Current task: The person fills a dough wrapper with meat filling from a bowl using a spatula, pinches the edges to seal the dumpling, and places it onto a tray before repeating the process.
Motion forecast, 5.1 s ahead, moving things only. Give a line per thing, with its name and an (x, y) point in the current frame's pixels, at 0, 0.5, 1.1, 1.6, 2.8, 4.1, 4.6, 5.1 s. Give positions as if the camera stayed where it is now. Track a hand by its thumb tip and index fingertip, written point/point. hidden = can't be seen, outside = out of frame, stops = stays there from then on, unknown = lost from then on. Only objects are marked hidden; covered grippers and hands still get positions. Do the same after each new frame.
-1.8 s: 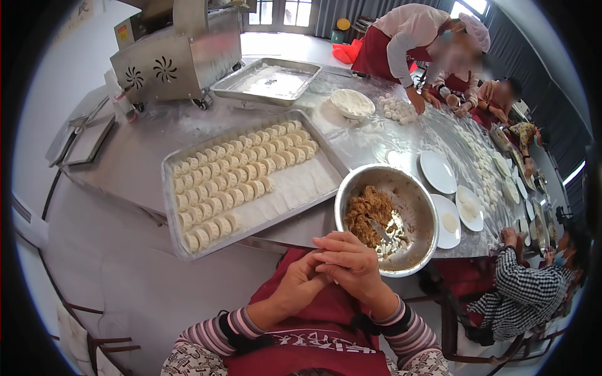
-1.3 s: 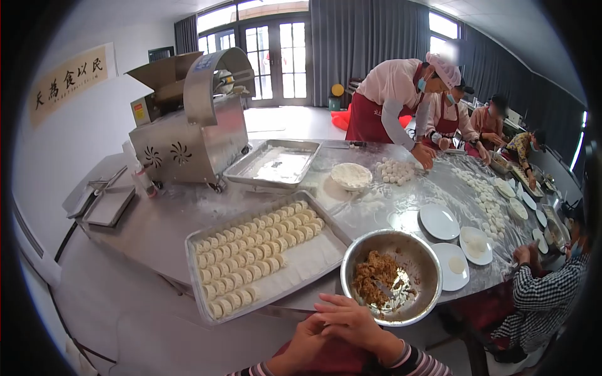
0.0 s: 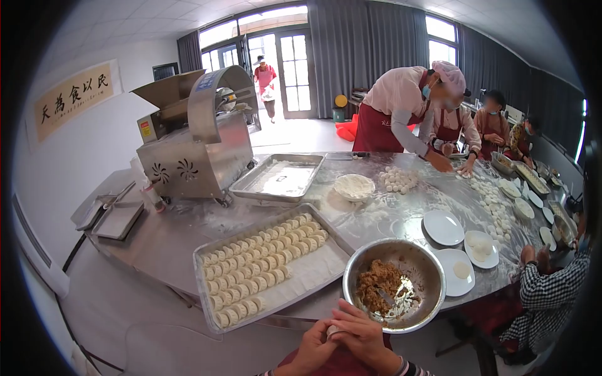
left hand: (339, 335)/(343, 321) (341, 334)/(343, 320) (340, 330)/(341, 318) (343, 331)/(343, 320) (327, 324)/(354, 327) (320, 311)/(350, 325) (319, 312)/(347, 324) (315, 315)/(342, 326)
right hand: (334, 333)/(333, 326) (340, 329)/(338, 323) (343, 327)/(341, 319) (343, 329)/(343, 319) (341, 341)/(340, 328) (337, 348)/(333, 340) (332, 350)/(330, 341) (329, 343)/(324, 333)

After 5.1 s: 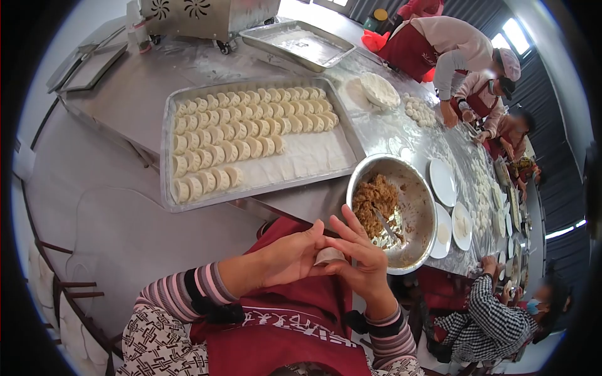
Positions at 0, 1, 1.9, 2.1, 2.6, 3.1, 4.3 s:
crescent dumpling: (329, 256) (321, 249) (315, 250) (308, 248) (277, 198) (256, 163) (248, 175)
left hand: (319, 223)/(347, 248) (299, 220)/(334, 234) (292, 221)/(330, 234) (277, 217)/(317, 228) (242, 215)/(276, 225) (229, 229)/(254, 236) (233, 237)/(249, 238)
right hand: (323, 266)/(324, 252) (318, 256)/(323, 231) (317, 253)/(327, 228) (312, 249)/(334, 217) (256, 265)/(254, 240) (252, 167)/(257, 162) (245, 170)/(253, 169)

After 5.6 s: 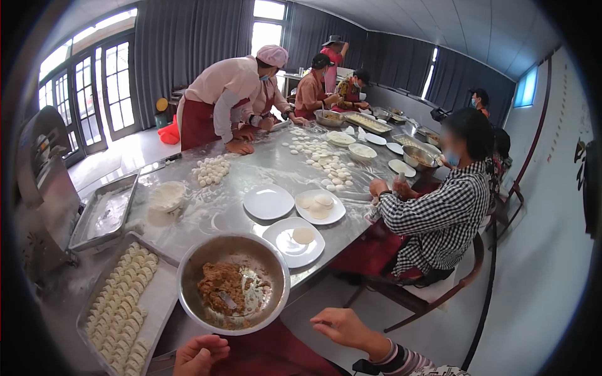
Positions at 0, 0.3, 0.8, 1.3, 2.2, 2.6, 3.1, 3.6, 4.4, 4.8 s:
round dough wrapper: (303, 235) (303, 235) (303, 235) (302, 236) (305, 245) (283, 222) (209, 294) (209, 295) (207, 302) (209, 302)
left hand: (207, 349)/(216, 338) (202, 341)/(211, 330) (198, 335)/(208, 325) (195, 330)/(205, 322) (190, 330)/(200, 321) (196, 324)/(197, 309) (212, 298)/(211, 295) (213, 297)/(213, 295) (215, 298)/(211, 298) (204, 299)/(204, 294)
right hand: (316, 328)/(314, 322) (317, 320)/(316, 314) (310, 240)/(312, 235) (300, 228)/(302, 224) (303, 238)/(304, 235) (282, 217)/(282, 216) (209, 289)/(211, 282) (213, 289)/(213, 283) (215, 296)/(216, 290) (231, 274)/(217, 257)

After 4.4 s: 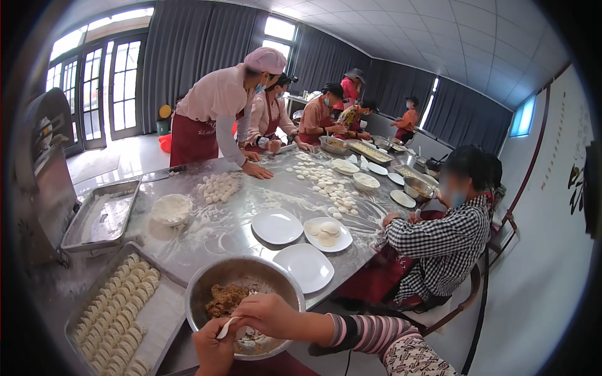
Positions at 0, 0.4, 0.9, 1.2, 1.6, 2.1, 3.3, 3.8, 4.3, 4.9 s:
round dough wrapper: (227, 327) (228, 328) (212, 351) (216, 363) (215, 368) (215, 368) (208, 371) (209, 369) (209, 369) (202, 362)
flat metal spatula: hidden hidden (241, 324) (229, 326) (230, 317) (231, 306) (256, 297) (248, 299) (246, 302) (249, 296)
left hand: (237, 324)/(232, 324) (227, 326)/(226, 320) (198, 343)/(215, 339) (204, 356)/(215, 351) (215, 364)/(218, 355) (212, 362)/(219, 355) (205, 364)/(209, 357) (203, 362)/(211, 357) (202, 362)/(209, 356) (192, 351)/(201, 347)
right hand: (239, 322)/(240, 316) (258, 300)/(245, 284) (260, 325)/(240, 318) (242, 332)/(235, 331) (233, 330)/(228, 327) (243, 303)/(237, 298) (268, 289)/(264, 288) (252, 293)/(249, 293) (251, 293)/(249, 294) (266, 284)/(260, 284)

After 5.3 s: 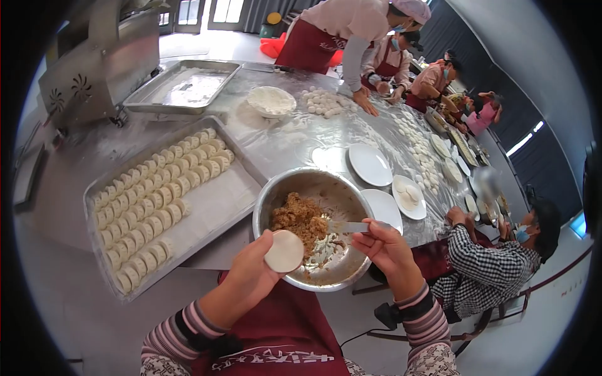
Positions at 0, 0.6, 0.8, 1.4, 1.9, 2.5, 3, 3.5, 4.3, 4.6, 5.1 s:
round dough wrapper: (283, 251) (298, 246) (299, 245) (296, 252) (285, 251) (286, 253) (288, 257) (287, 257) (290, 263) (288, 263) (287, 268)
flat metal spatula: (350, 227) (313, 268) (312, 263) (327, 252) (316, 223) (328, 261) (331, 221) (343, 226) (303, 272) (302, 277) (331, 254)
left hand: (266, 230)/(289, 232) (275, 225)/(301, 223) (274, 225)/(301, 225) (271, 229)/(302, 231) (264, 229)/(292, 233) (263, 231)/(291, 233) (262, 233)/(296, 239) (263, 236)/(294, 239) (266, 240)/(301, 245) (264, 238)/(298, 243) (266, 239)/(302, 247)
right hand: (373, 226)/(363, 222) (333, 305)/(328, 296) (331, 302)/(327, 294) (358, 257)/(352, 252) (343, 215)/(337, 213) (340, 282)/(337, 278) (338, 223)/(333, 224) (374, 232)/(367, 228) (321, 308)/(318, 302) (323, 311)/(318, 307) (366, 247)/(357, 246)

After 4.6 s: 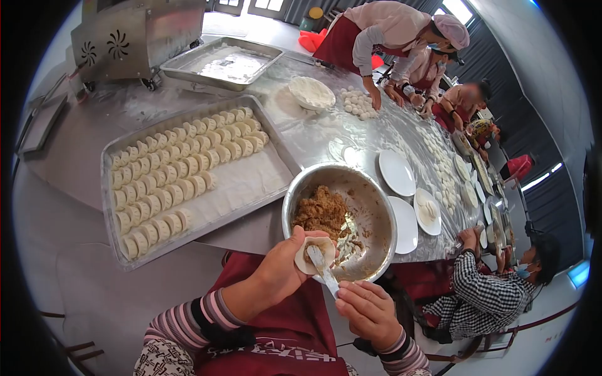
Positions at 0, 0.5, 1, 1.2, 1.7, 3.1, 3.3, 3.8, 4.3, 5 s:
round dough wrapper: (315, 255) (314, 259) (312, 250) (309, 245) (306, 248) (308, 268) (313, 281) (313, 305) (311, 297) (303, 294)
flat metal spatula: (325, 271) (356, 252) (359, 247) (329, 256) (324, 277) (338, 219) stops
left hand: (296, 225)/(328, 236) (299, 227)/(331, 240) (289, 221)/(323, 232) (284, 217)/(320, 224) (281, 218)/(318, 226) (285, 238)/(318, 248) (288, 246)/(326, 258) (327, 318)/(337, 298) (318, 311)/(325, 274) (306, 298)/(312, 281)
right hand: (343, 308)/(340, 302) (394, 250)/(385, 248) (398, 262)/(391, 255) (353, 295)/(351, 286) (346, 315)/(343, 310) (325, 300)/(319, 285) (327, 308)/(326, 300) (318, 304)/(321, 301) (317, 304)/(311, 290) (316, 300)/(321, 290)

